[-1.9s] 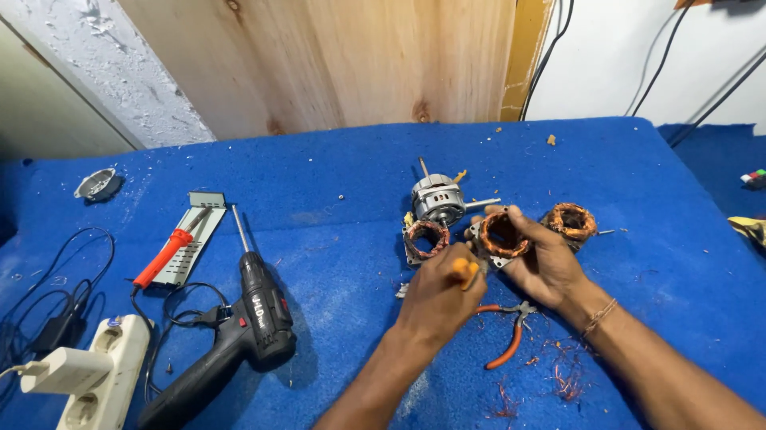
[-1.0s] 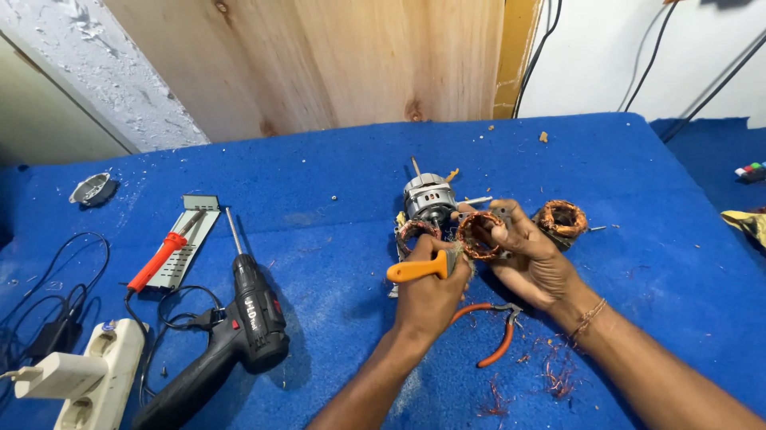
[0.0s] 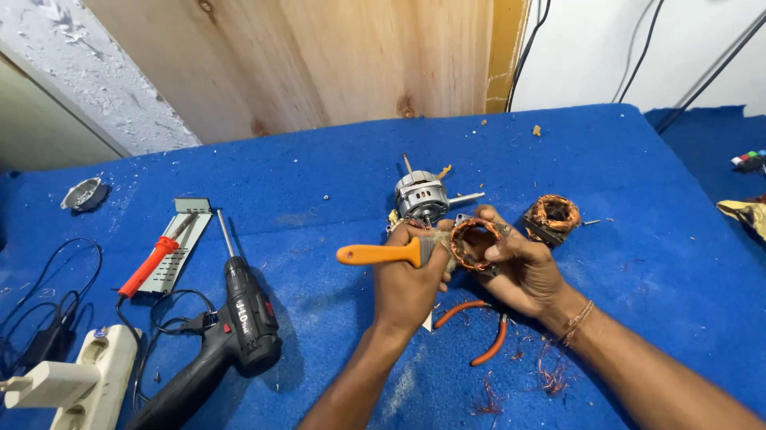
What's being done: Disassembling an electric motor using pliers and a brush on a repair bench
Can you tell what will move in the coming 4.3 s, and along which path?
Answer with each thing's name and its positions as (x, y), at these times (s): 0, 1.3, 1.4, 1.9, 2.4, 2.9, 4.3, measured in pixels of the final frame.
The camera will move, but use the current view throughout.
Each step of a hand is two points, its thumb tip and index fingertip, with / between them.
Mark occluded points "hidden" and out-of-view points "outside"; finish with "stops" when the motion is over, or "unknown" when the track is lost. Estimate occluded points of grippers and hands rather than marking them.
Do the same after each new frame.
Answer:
orange-handled brush: (396, 253) (434, 274) (426, 271) (442, 274) (426, 272) (404, 260) (417, 269)
copper-wound motor stator: (475, 245) (480, 238) (480, 239) (483, 237) (490, 230) (480, 244) (484, 247)
left hand: (441, 245)/(437, 238) (463, 265)/(456, 261) (457, 262)/(452, 256) (481, 278)/(473, 273) (461, 255)/(451, 249) (441, 245)/(437, 241) (449, 253)/(443, 251)
right hand: (488, 259)/(487, 214) (492, 248)/(491, 209) (491, 249)/(488, 209) (495, 244)/(493, 210) (502, 229)/(483, 201) (503, 256)/(459, 207) (498, 254)/(454, 209)

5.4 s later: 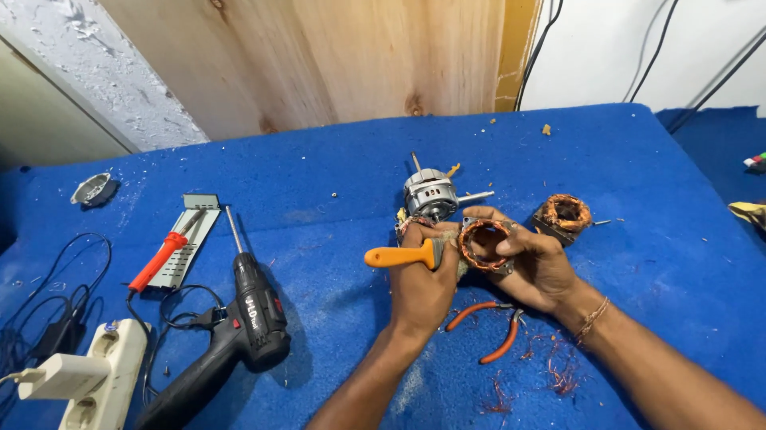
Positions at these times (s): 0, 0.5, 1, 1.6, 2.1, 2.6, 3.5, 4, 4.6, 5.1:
orange-handled brush: (414, 254) (417, 260) (429, 265) (444, 267) (435, 266) (438, 264) (442, 265) (439, 261) (443, 268) (452, 275)
left hand: (443, 246)/(441, 240) (448, 243)/(443, 240) (459, 248)/(449, 245) (464, 257)/(460, 248) (463, 255)/(460, 246) (466, 259)/(461, 252) (474, 262)/(468, 255) (466, 259)/(461, 251) (472, 258)/(468, 247) (475, 260)/(481, 248)
right hand: (502, 255)/(457, 208) (503, 224)/(457, 200) (497, 231)/(455, 202) (487, 240)/(462, 216) (487, 237)/(462, 214) (490, 228)/(463, 210) (492, 216)/(468, 206) (495, 221)/(470, 205) (499, 217)/(470, 206) (498, 214)/(469, 205)

